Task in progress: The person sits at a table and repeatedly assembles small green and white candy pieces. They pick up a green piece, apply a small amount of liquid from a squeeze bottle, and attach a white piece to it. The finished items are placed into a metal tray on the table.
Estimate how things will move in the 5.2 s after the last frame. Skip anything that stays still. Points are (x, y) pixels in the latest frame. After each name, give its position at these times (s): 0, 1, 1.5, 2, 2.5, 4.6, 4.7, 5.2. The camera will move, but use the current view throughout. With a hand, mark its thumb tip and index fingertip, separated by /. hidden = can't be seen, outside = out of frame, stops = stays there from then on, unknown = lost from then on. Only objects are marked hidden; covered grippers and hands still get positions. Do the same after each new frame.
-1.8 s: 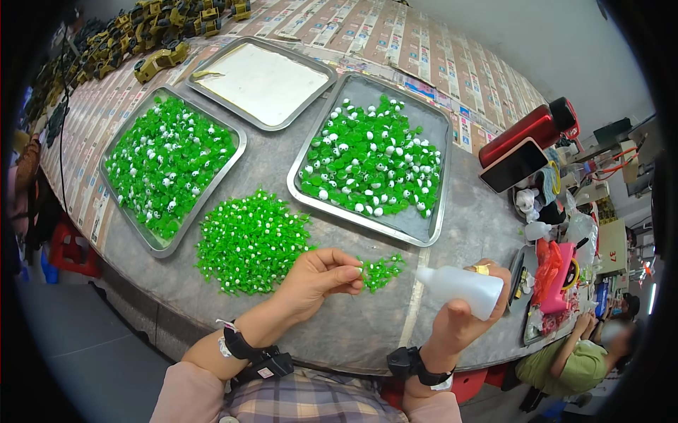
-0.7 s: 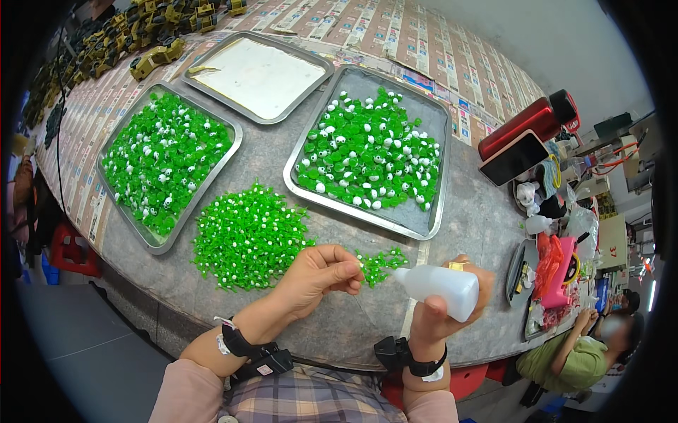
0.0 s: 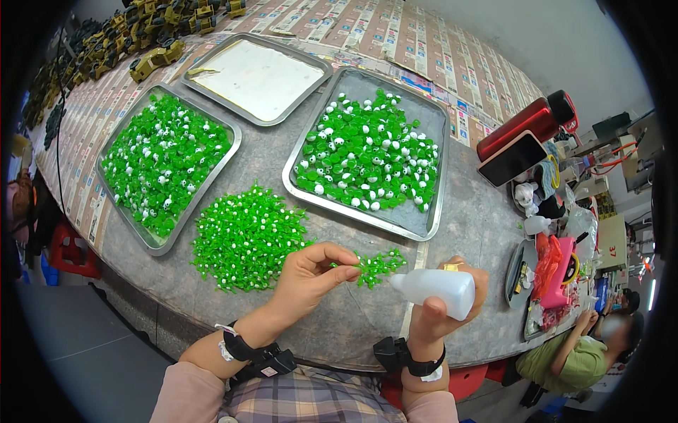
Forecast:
translucent white squeeze bottle: (438, 290) (480, 248) stops
white ball on green base: hidden hidden (421, 227) (374, 266) (375, 274) (368, 268) (369, 267) hidden
left hand: (353, 270)/(355, 264) (347, 262)/(346, 256) (354, 272)/(353, 266) (352, 267)/(357, 260) (354, 270)/(358, 263) (355, 272)/(351, 268) (352, 269)/(349, 266) (270, 208)/(287, 200)
right hand: (417, 307)/(452, 272) (476, 227)/(488, 215) (422, 237)/(429, 218) (374, 274)/(379, 252) (373, 281)/(375, 262) (380, 267)/(374, 255) (386, 263)/(381, 251) (405, 265)/(411, 253)

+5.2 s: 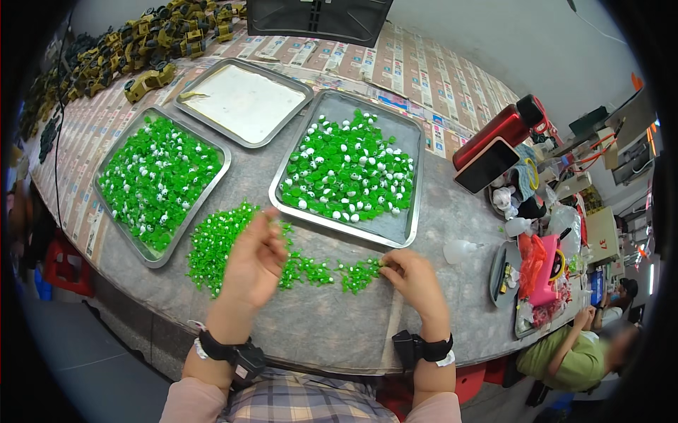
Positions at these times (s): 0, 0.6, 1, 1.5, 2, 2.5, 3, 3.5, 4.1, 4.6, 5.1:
translucent white squeeze bottle: (458, 252) (458, 252) (460, 252) (450, 274) (414, 293) (420, 290) (421, 294) (494, 277) (489, 284) (489, 281) (453, 271)
small green piece with white tip: (380, 264) (352, 274) (346, 269) (343, 270) (346, 275) (345, 274) (346, 274) (355, 254) hidden hidden (399, 293)
left hand: (259, 221)/(274, 214) (340, 274)/(350, 268) (338, 270)/(347, 260) (335, 270)/(339, 267) (338, 274)/(341, 274) (339, 273)/(340, 276) (337, 272)/(339, 272) (348, 255)/(348, 253) (362, 249)/(361, 242) (364, 248)/(361, 244) (394, 298)/(392, 292)
right hand: (387, 271)/(392, 260) (394, 271)/(394, 269) (454, 254)/(471, 241) (439, 288)/(458, 260) (385, 313)/(430, 277) (399, 306)/(437, 276) (416, 311)/(437, 283) (505, 288)/(495, 268) (500, 293)/(495, 272) (506, 292)/(494, 273) (465, 282)/(458, 262)

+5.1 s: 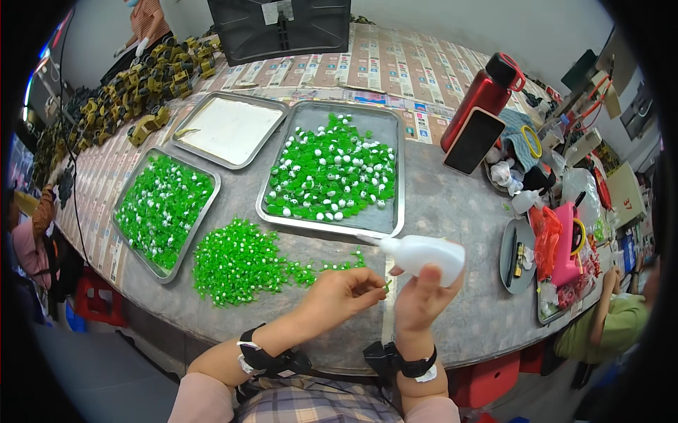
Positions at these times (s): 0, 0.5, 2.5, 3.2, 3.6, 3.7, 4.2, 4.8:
translucent white squeeze bottle: (428, 257) (392, 268) (375, 289) (378, 280) (376, 280) (409, 269) (451, 241) (449, 241)
small green piece with white tip: (386, 288) (376, 283) (327, 279) (326, 272) (325, 272) (326, 272) (316, 262) (316, 264)
left hand: (380, 293)/(379, 288) (370, 286)/(369, 283) (321, 283)/(324, 274) (317, 272)/(326, 276) (317, 272)/(324, 277) (318, 273)/(324, 275) (307, 262)/(314, 261) (308, 265)/(312, 262)
right hand: (434, 268)/(436, 247) (388, 284)/(411, 253) (381, 311)/(416, 279) (379, 299)/(419, 273) (381, 295)/(419, 268) (419, 277)/(450, 256) (458, 241)/(472, 227) (376, 214)/(377, 199)

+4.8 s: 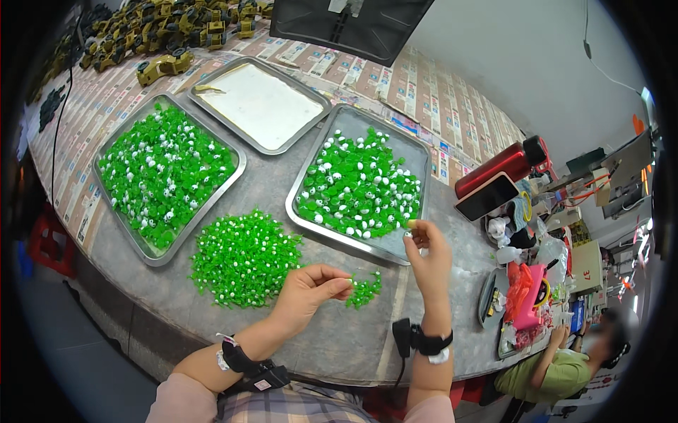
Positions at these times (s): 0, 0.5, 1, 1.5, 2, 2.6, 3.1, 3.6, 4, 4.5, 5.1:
small green piece with white tip: (351, 281) (352, 285) (354, 287) (355, 291) (357, 297) (353, 292) hidden hidden hidden hidden hidden
white ball on green base: (408, 234) (360, 286) (371, 288) (364, 290) (363, 298) (358, 292) hidden hidden hidden hidden hidden
small green piece with white tip: hidden hidden hidden hidden hidden hidden hidden (376, 271) (362, 287) stops
left hand: (343, 281)/(346, 278) (344, 285)/(349, 282) (346, 287)/(350, 283) (348, 292)/(349, 287) (351, 299)/(351, 295) (350, 298)/(346, 292) (210, 207)/(222, 202) (352, 281)/(358, 278) (355, 294)/(357, 285) (360, 296)/(364, 287) (352, 290)/(356, 284)
right hand: (405, 242)/(410, 229) (364, 290)/(363, 278) (373, 294)/(379, 281) (367, 296)/(371, 286) (368, 301)/(364, 288) (365, 292)/(357, 283) (404, 277)/(405, 271) (379, 275)/(383, 267) (364, 290)/(367, 277) (373, 295)/(371, 287) (444, 278)/(460, 267)

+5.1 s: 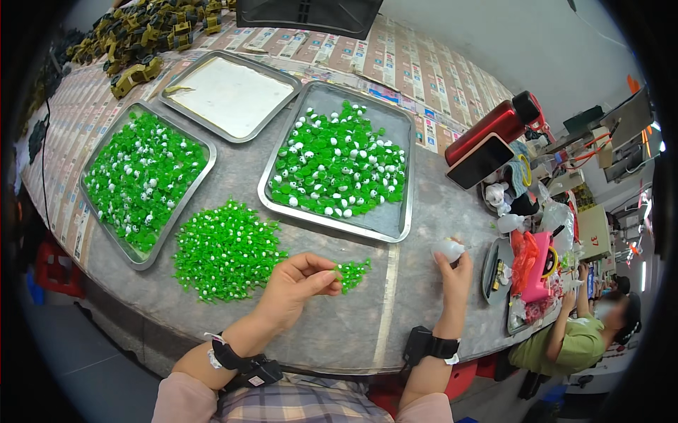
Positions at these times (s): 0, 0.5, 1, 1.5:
translucent white squeeze bottle: (448, 251) (441, 284) (409, 299) (413, 295)
right hand: (437, 253)/(454, 239) (432, 304)/(452, 271) (389, 321)/(425, 283) (397, 316)/(432, 279)

